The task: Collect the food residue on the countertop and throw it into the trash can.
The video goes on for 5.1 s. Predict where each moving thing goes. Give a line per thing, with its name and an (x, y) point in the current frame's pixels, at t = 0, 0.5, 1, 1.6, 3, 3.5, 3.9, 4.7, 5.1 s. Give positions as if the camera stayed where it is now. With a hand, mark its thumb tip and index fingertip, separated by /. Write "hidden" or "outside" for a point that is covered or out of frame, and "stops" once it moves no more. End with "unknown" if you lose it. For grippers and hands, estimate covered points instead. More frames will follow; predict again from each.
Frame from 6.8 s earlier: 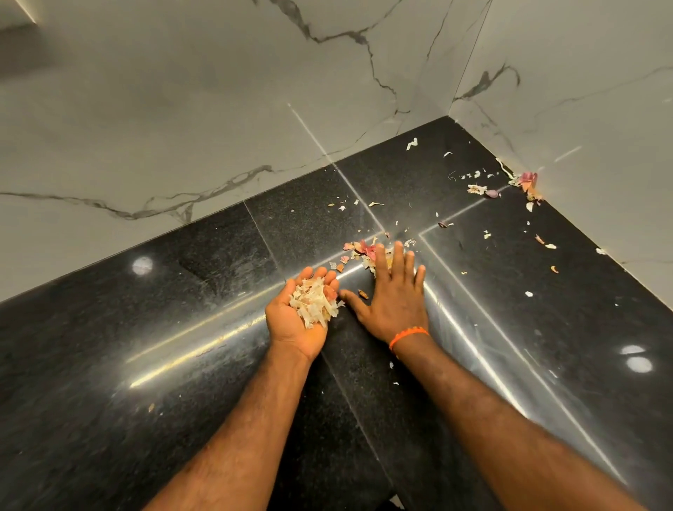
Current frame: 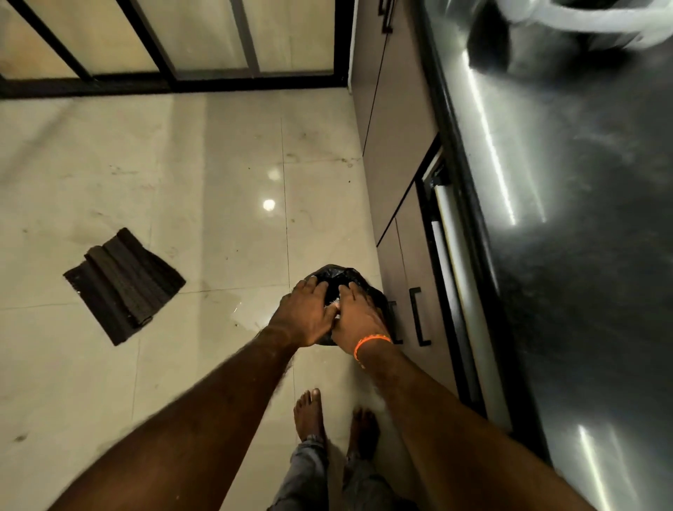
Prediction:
left hand: (335, 302)/(324, 280) (364, 330)/(341, 283) (559, 469)/(537, 351) outside unknown

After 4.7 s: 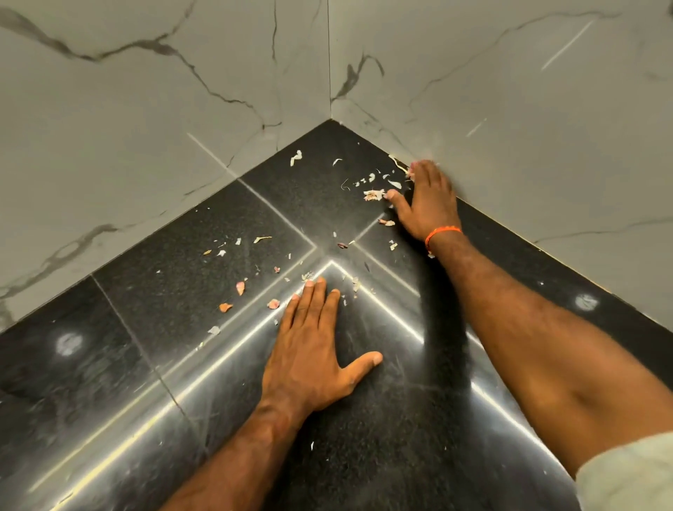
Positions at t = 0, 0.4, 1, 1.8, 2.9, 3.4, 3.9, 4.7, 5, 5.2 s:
bunch of pink onion and garlic skins: (397, 184) (348, 174) (323, 229) (323, 229) (294, 300) (294, 294) (307, 303) (320, 307) (308, 313) (301, 309)
left hand: (379, 352)/(333, 288) (376, 349)/(331, 288) (375, 345)/(327, 285) (365, 330)/(305, 282) (338, 334)/(289, 287) (282, 364)/(247, 326) (140, 422)/(118, 382) (178, 416)/(133, 367) (205, 416)/(157, 379) (234, 411)/(197, 370)
right hand: (392, 192)/(416, 167) (348, 189)/(347, 175) (374, 197)/(371, 184) (283, 170)/(302, 144) (309, 300)/(301, 273) (300, 310)/(332, 270) (159, 358)/(174, 303) (209, 305)/(264, 258) (286, 360)/(361, 301) (263, 352)/(338, 290)

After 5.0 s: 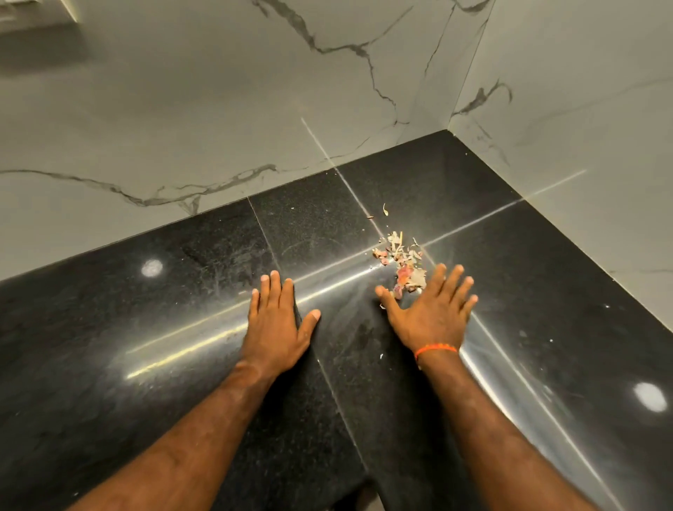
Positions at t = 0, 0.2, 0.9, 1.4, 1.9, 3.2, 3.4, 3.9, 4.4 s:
bunch of pink onion and garlic skins: (403, 263) (398, 259) (389, 263) (352, 261) (336, 284) (312, 303) (310, 310) (306, 323) (317, 335)
left hand: (316, 307)/(285, 275) (336, 310)/(315, 277) (352, 281)/(354, 276) (336, 253)/(360, 258) (329, 265)/(348, 264) (300, 284)/(322, 281) (299, 292)/(322, 290) (294, 302)/(317, 298) (305, 315)/(329, 313)
right hand: (381, 288)/(444, 269) (365, 279)/(426, 258) (362, 255)/(378, 264) (333, 240)/(352, 273) (383, 234)/(382, 233) (352, 308)/(353, 279) (367, 295)/(403, 271) (356, 317)/(349, 298) (371, 347)/(368, 349)

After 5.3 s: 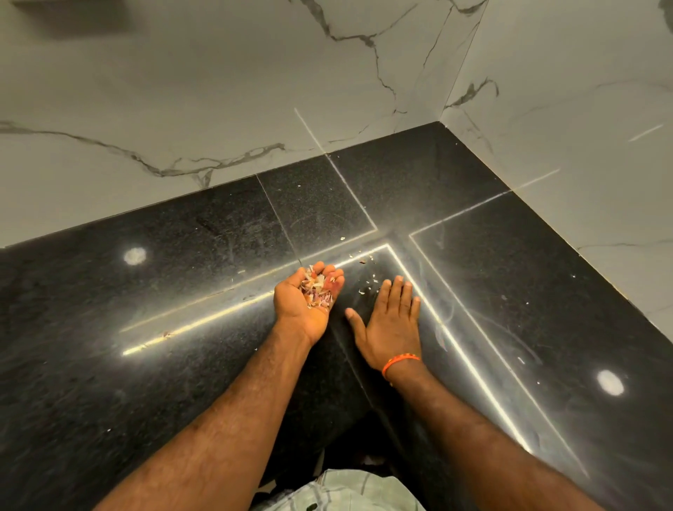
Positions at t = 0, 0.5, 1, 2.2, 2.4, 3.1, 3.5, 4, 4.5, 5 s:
bunch of pink onion and garlic skins: (319, 290) (307, 294) (309, 293) (302, 297) (300, 294) (294, 288) (177, 326) outside outside outside
left hand: (307, 271)/(326, 268) (295, 275)/(316, 271) (304, 276)/(321, 269) (290, 280)/(311, 276) (289, 277)/(309, 273) (271, 270)/(291, 260) (146, 311)/(159, 290) outside outside outside
right hand: (353, 308)/(391, 283) (326, 272)/(344, 239) (325, 269)/(312, 264) (341, 299)/(340, 298) (347, 278)/(339, 279) (318, 257)/(298, 262) (191, 282)/(167, 290) outside outside outside

